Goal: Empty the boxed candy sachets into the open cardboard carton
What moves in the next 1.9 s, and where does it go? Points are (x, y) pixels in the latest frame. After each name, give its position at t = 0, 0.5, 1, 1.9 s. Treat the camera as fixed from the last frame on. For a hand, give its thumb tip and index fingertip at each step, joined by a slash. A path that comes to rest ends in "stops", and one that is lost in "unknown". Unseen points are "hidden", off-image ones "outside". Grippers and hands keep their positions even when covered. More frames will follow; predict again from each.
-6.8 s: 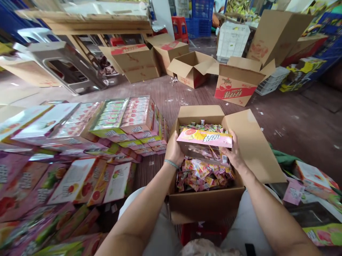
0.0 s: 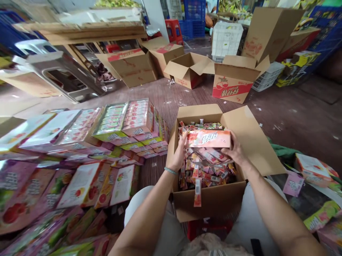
peach-orange candy box: (209, 142) (214, 135) (221, 134) (224, 135)
left hand: (182, 134)/(187, 128) (169, 133)/(181, 123) (197, 149)/(192, 145) (204, 166)/(202, 151)
right hand: (221, 149)/(225, 129) (241, 139)/(236, 124) (258, 130)/(237, 127) (257, 131)/(236, 128)

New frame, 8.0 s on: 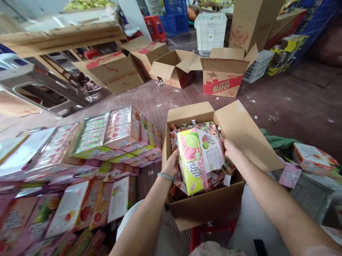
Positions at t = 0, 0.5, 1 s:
green guava candy box: (200, 158) (185, 144) (199, 141)
left hand: (184, 149)/(189, 147) (170, 148)/(179, 143) (158, 139)/(173, 134)
right hand: (218, 134)/(218, 137) (194, 161)/(205, 136) (211, 142)/(219, 121)

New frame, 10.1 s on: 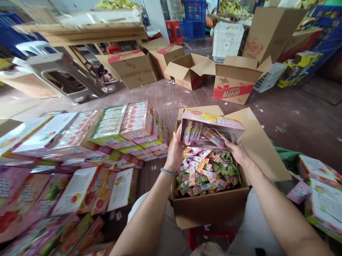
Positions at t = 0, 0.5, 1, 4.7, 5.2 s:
pink and yellow grapefruit candy box: (211, 129) (213, 128) (225, 120) hidden hidden
left hand: (175, 130)/(184, 125) (170, 129)/(183, 125) (196, 145)/(184, 132) outside outside
right hand: (222, 142)/(223, 135) (226, 140)/(226, 134) (239, 131)/(239, 130) unknown

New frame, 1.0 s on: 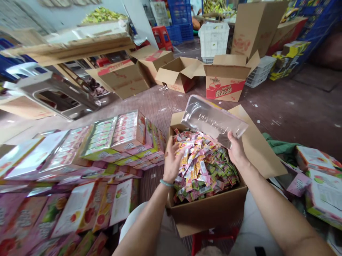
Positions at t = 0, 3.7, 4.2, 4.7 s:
purple passion fruit candy box: hidden outside outside (67, 230)
left hand: (187, 150)/(175, 138) outside outside outside/(6, 255)

